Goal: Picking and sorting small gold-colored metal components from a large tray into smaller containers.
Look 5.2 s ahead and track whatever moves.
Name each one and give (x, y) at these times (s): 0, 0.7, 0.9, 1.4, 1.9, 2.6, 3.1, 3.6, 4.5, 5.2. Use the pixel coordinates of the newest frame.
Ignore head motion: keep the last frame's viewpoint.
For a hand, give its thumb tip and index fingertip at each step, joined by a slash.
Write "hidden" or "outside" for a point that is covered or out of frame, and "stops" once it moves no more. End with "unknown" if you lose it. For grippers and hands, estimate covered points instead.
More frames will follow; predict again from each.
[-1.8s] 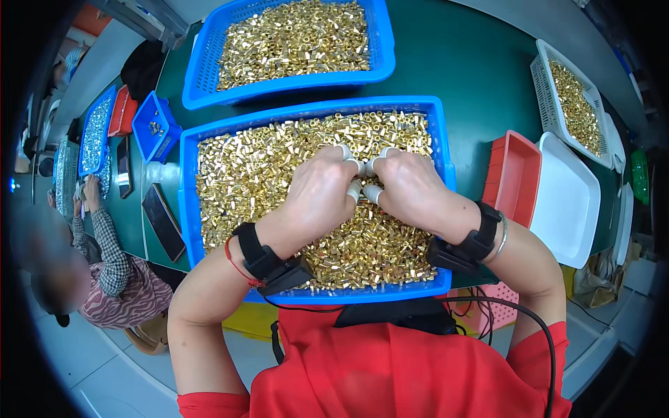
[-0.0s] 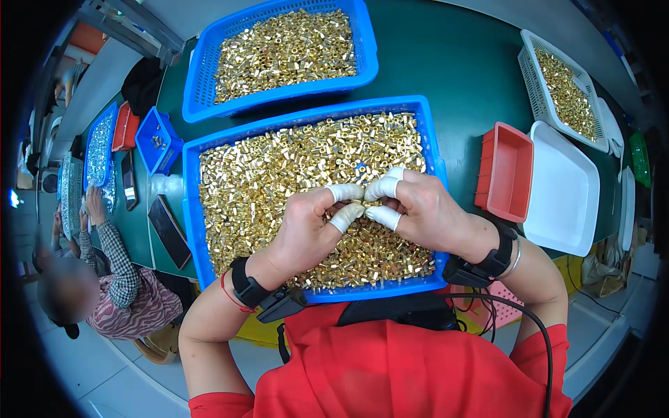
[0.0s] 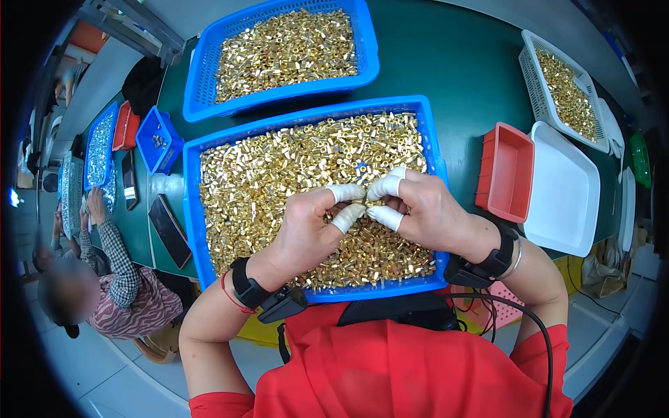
handful of small gold metal components: (360, 203) hidden hidden hidden hidden hidden (296, 194) (302, 208) (315, 234) (362, 214)
handful of small gold metal components: (374, 203) (441, 160) hidden hidden hidden hidden hidden hidden (362, 199) (373, 208)
left hand: (360, 210)/(361, 194) (326, 193)/(331, 187) (342, 199)/(343, 193) (346, 199)/(347, 190) (344, 211)/(341, 205) (343, 213)/(340, 211) (308, 197)/(312, 194) (335, 202)/(332, 196) (338, 200)/(351, 202) (353, 216)/(363, 207)
right hand: (377, 212)/(376, 194) (423, 170)/(412, 159) (384, 183)/(381, 176) (378, 193)/(374, 185) (367, 203)/(370, 196) (368, 202)/(368, 194) (364, 203)/(364, 193) (368, 199)/(366, 186) (369, 201)/(364, 192) (376, 215)/(369, 199)

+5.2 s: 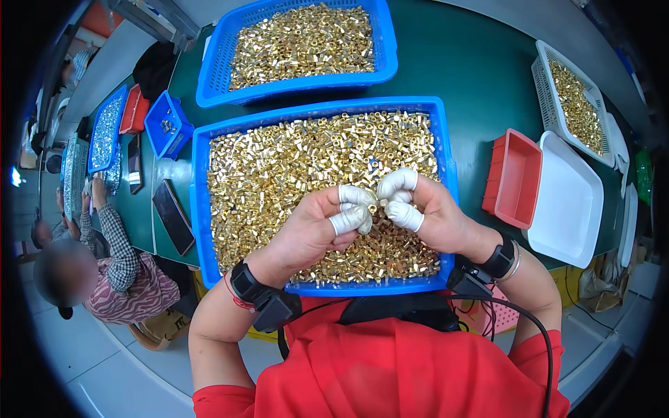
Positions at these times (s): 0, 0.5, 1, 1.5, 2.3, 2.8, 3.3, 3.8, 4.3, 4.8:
handful of small gold metal components: (372, 209) (369, 210) (372, 214) hidden hidden (349, 225) hidden hidden hidden (344, 238)
handful of small gold metal components: (384, 204) (392, 199) (393, 212) hidden hidden (463, 226) hidden hidden hidden hidden
left hand: (363, 211)/(373, 203) (359, 212)/(370, 202) (361, 216)/(371, 208) (357, 225)/(366, 215) (392, 247)/(393, 235) (371, 238)/(375, 229) (387, 259)/(386, 248) (384, 258)/(379, 254) (387, 256)/(386, 249) (369, 249)/(371, 248)
right hand: (385, 211)/(380, 195) (397, 193)/(381, 189) (397, 205)/(379, 206) (431, 206)/(425, 209) (420, 246)/(423, 242) (443, 241)/(440, 240) (413, 259)/(416, 253) (418, 246)/(420, 243) (441, 236)/(438, 233) (406, 251)/(411, 243)

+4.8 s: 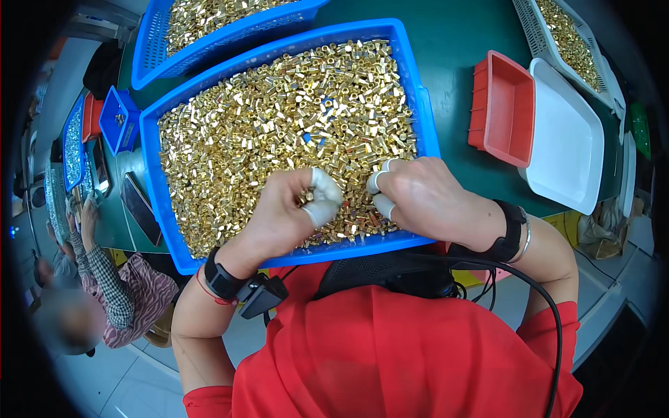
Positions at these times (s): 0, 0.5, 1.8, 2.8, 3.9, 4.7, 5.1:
left hand: (336, 206)/(340, 204) (353, 201)/(342, 204) (352, 191)/(348, 184) (335, 224)/(333, 210) (339, 242)/(336, 237) (329, 240)/(336, 238) (332, 240)/(340, 238)
right hand: (385, 202)/(391, 193) (379, 205)/(391, 195) (412, 146)/(404, 150) (357, 211)/(351, 203) (382, 218)/(380, 214) (373, 213)/(373, 205) (381, 215)/(372, 207)

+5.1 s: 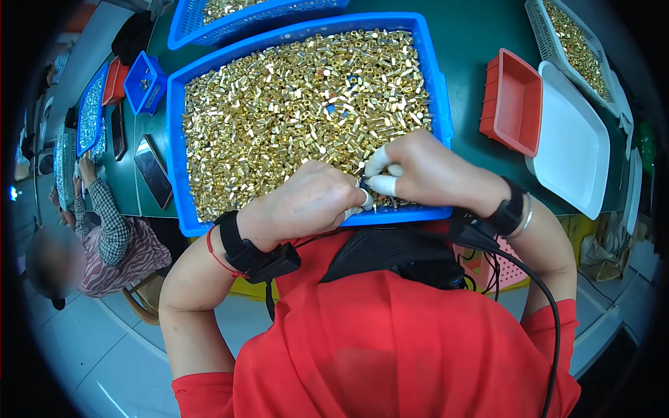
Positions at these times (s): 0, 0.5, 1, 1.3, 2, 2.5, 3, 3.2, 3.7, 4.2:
left hand: (342, 207)/(349, 206) (335, 189)/(348, 182) (361, 181)/(371, 171) (364, 183)/(369, 176) (378, 198)/(383, 190) (383, 206)/(385, 190) (381, 205)/(381, 196) (376, 204)/(375, 197) (378, 204)/(374, 195) (381, 203)/(383, 195)
right hand: (391, 186)/(383, 178) (402, 204)/(399, 199) (404, 199)/(406, 194) (406, 201)/(408, 194) (427, 193)/(422, 187) (419, 192)/(420, 185) (418, 180)/(417, 181) (415, 193)/(418, 190) (420, 197)/(419, 193) (415, 194)/(423, 189)

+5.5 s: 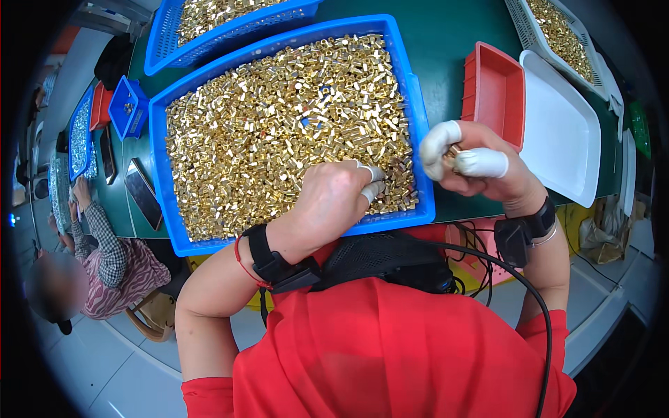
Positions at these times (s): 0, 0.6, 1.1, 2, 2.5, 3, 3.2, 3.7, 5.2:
left hand: (376, 188)/(378, 178) (369, 188)/(367, 181) (365, 188)/(362, 183) (354, 178)/(358, 186) (361, 211)/(364, 208) (352, 212)/(353, 208) (356, 212)/(356, 210) (358, 211)/(362, 210) (347, 196)/(345, 188)
right hand: (406, 175)/(410, 175) (407, 189)/(407, 188) (403, 189)/(402, 187) (423, 181)/(421, 184) (402, 186)/(405, 185) (398, 184)/(407, 182) (409, 162)/(416, 174) (395, 172)/(401, 168) (385, 186)/(387, 181)

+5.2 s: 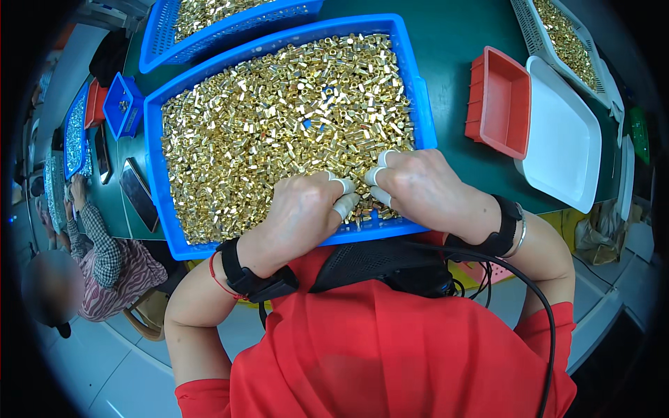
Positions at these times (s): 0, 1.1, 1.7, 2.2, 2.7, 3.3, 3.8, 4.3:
handful of small gold metal components: hidden hidden hidden (324, 173) outside hidden hidden hidden
handful of small gold metal components: hidden hidden hidden (382, 151) outside hidden hidden hidden
left hand: (350, 201)/(348, 192) (348, 203)/(338, 200) (355, 205)/(340, 204) (342, 175)/(336, 166) outside (294, 166)/(301, 154) (351, 208)/(348, 202) (347, 212)/(344, 205)
right hand: (389, 190)/(391, 186) (378, 193)/(380, 185) (379, 195)/(383, 187) (364, 165)/(359, 155) outside (386, 138)/(376, 129) (387, 196)/(386, 188) (388, 200)/(389, 195)

